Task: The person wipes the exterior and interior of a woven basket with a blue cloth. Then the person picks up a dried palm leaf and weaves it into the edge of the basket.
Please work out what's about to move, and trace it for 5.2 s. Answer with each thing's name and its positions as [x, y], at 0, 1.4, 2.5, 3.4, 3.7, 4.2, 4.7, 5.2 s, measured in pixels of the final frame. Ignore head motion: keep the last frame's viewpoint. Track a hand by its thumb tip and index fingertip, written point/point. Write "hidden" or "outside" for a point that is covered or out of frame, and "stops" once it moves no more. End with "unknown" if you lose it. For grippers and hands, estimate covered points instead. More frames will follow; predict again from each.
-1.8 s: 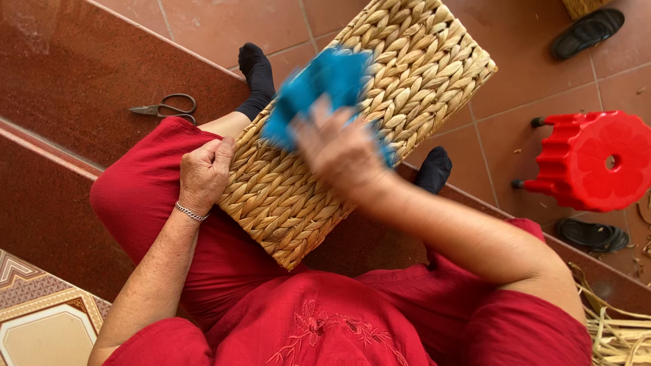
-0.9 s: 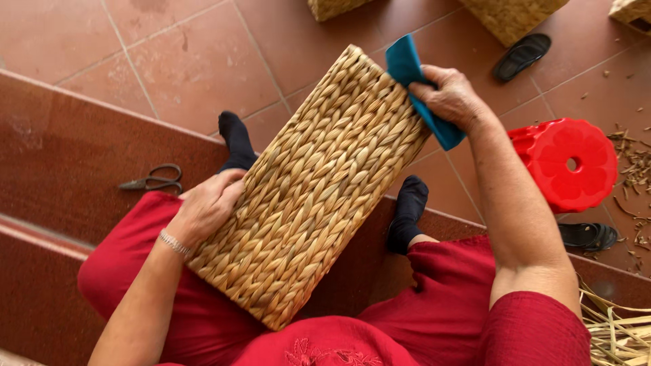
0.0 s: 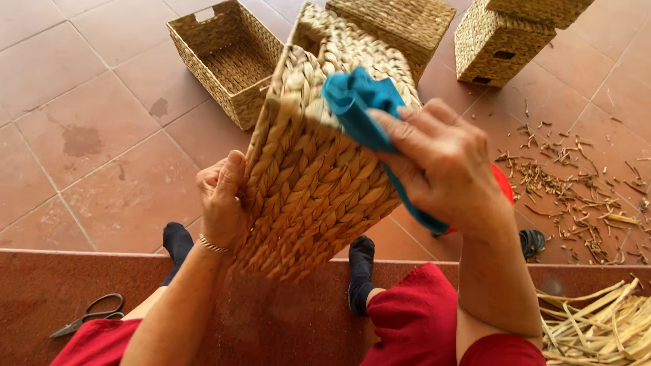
rectangular woven basket: [325, 153] [340, 183] [319, 175] [304, 183] [314, 169] [302, 178] [296, 183] [297, 183]
blue cloth: [374, 122] [393, 164] [259, 167] [352, 123] [250, 181] [281, 155] [345, 122] [324, 132]
left hand: [234, 159]/[240, 188] [356, 115]/[351, 134] [238, 144]/[240, 167] [241, 150]/[251, 168] [229, 149]/[244, 161] [228, 152]/[243, 166] [235, 151]/[246, 168] [235, 154]/[248, 166]
right hand: [376, 152]/[370, 116] [393, 154]/[393, 136] [263, 210]/[247, 190] [359, 142]/[338, 118] [256, 213]/[233, 202] [290, 178]/[264, 169] [350, 146]/[334, 119] [344, 154]/[316, 134]

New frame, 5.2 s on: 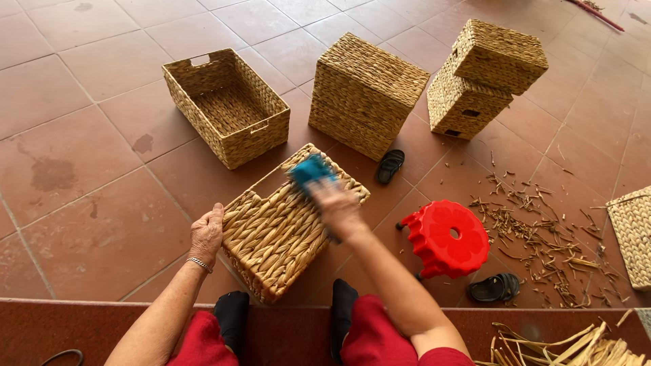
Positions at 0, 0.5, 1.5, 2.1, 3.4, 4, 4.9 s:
rectangular woven basket: [285, 226] [296, 215] [285, 226] [286, 228] [293, 223] [298, 216] [289, 230]
blue cloth: [313, 177] [238, 222] [331, 168] [314, 177] [275, 196] [249, 220] [320, 159]
left hand: [224, 195]/[236, 207] [213, 200]/[228, 207] [225, 199]/[231, 213] [235, 198]/[233, 218] [234, 198]/[236, 217] [229, 198]/[232, 217] [240, 203]/[241, 216]
right hand: [332, 198]/[306, 178] [248, 256]/[227, 242] [340, 185]/[321, 162] [323, 196]/[303, 178] [299, 219]/[272, 205] [271, 244]/[247, 233] [334, 175]/[310, 148]

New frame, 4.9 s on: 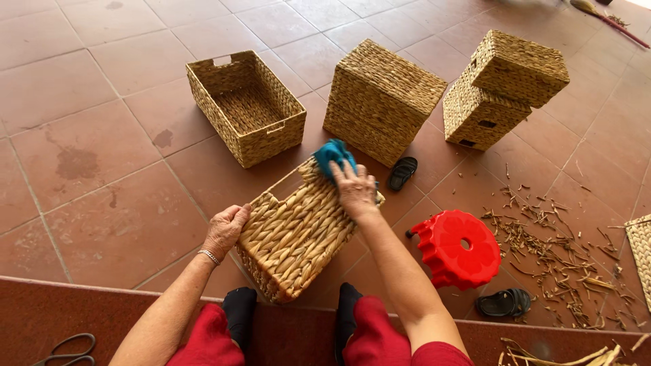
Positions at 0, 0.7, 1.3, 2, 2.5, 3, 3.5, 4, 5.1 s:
rectangular woven basket: [300, 229] [297, 219] [296, 218] [297, 224] [295, 224] [253, 253] [272, 251] [270, 285] [254, 313]
blue cloth: [335, 161] [357, 173] [305, 187] [318, 176] [359, 184] [280, 233] [231, 297] [195, 265] [170, 343]
left hand: [254, 199]/[255, 213] [244, 193]/[242, 213] [242, 195]/[244, 218] [248, 191]/[248, 213] [240, 195]/[241, 205] [232, 167]/[233, 173] [222, 230]/[218, 229] [181, 249]/[181, 264] [123, 281]/[131, 291]
right hand: [348, 177]/[325, 150] [357, 191]/[341, 169] [327, 214]/[305, 195] [330, 193]/[307, 177] [353, 176]/[357, 158] [281, 241]/[273, 221] [242, 331]/[217, 313] [202, 297]/[190, 257] outside

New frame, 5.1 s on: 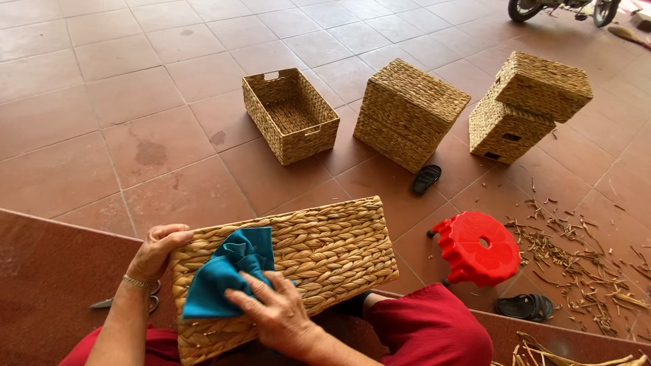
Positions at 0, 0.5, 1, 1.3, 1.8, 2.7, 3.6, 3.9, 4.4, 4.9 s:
blue cloth: [230, 271] [367, 212] [265, 228] [386, 226] [224, 241] [219, 240] [194, 252] [366, 212] [202, 257] [391, 223]
left hand: [195, 228]/[199, 237] [196, 222]/[204, 222] [188, 219]/[194, 237] [201, 219]/[203, 238] [190, 221]/[197, 230] [188, 218]/[194, 233] [169, 221]/[181, 224] [189, 220]/[197, 232] [173, 216]/[190, 227] [189, 224]/[194, 237]
right hand: [253, 304]/[230, 290] [356, 218]/[363, 195] [281, 255]/[268, 236] [369, 231]/[382, 210] [241, 277]/[224, 259] [240, 272]/[222, 257] [210, 299]/[190, 279] [360, 225]/[362, 200] [206, 309]/[189, 286] [379, 229]/[390, 207]

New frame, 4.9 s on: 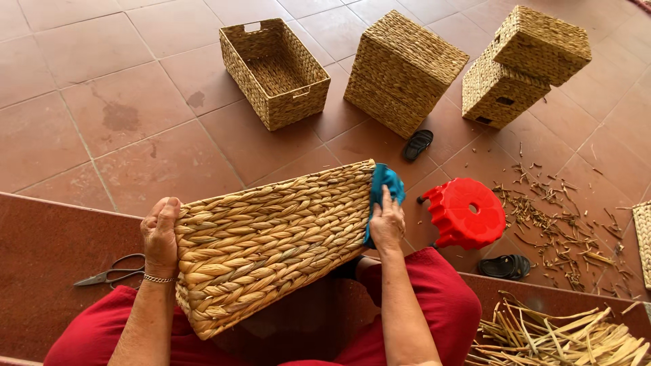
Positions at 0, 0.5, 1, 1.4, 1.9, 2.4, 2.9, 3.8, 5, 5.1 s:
rectangular woven basket: [277, 244] [280, 237] [273, 243] [282, 233] [272, 241] [281, 237] [269, 243] [270, 240] [259, 228] [256, 224]
blue cloth: [384, 193] [181, 245] [392, 210] [175, 252] [382, 193] [193, 239] [378, 191] [386, 195] [377, 206] [376, 208]
left hand: [172, 199]/[179, 213] [161, 196]/[173, 203] [164, 198]/[175, 203] [155, 196]/[165, 202] [167, 199]/[177, 203] [157, 197]/[174, 203] [161, 196]/[175, 201] [166, 193]/[173, 200] [210, 206]/[201, 218] [226, 216]/[215, 227]
right hand: [373, 199]/[384, 177] [189, 297]/[168, 278] [386, 200]/[404, 188] [184, 308]/[157, 290] [371, 196]/[385, 174] [211, 282]/[188, 269] [364, 201]/[377, 180] [376, 202]/[384, 180] [376, 192]/[379, 183] [377, 193]/[380, 183]

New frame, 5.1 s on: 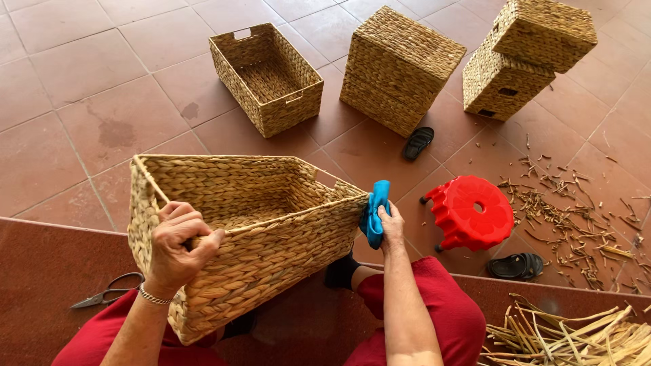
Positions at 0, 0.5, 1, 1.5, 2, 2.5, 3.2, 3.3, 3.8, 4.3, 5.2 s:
rectangular woven basket: [249, 236] [251, 250] [266, 243] [260, 254] [262, 255] [262, 250] [262, 242] [263, 242] [272, 244] [277, 254] [280, 252]
blue cloth: [376, 211] [268, 213] [331, 226] [290, 249] [338, 226] [242, 298] [340, 237] [337, 241] [284, 297] [295, 205] [219, 229]
left hand: [215, 231]/[203, 244] [237, 252]/[216, 254] [280, 324]/[264, 322] [252, 319]/[239, 316] [253, 314]/[240, 310] [210, 302]/[179, 266] [188, 245]/[187, 247] [185, 241]/[187, 249] [185, 268]/[191, 262] [247, 313]/[255, 328] [258, 341]/[250, 328]
right hand: [375, 196]/[379, 185] [273, 244]/[263, 225] [340, 233]/[329, 224] [299, 271]/[285, 261] [343, 230]/[334, 221] [254, 323]/[233, 312] [340, 251]/[329, 237] [336, 259]/[324, 244] [290, 325]/[278, 312] [301, 243]/[299, 224] [251, 258]/[224, 249]

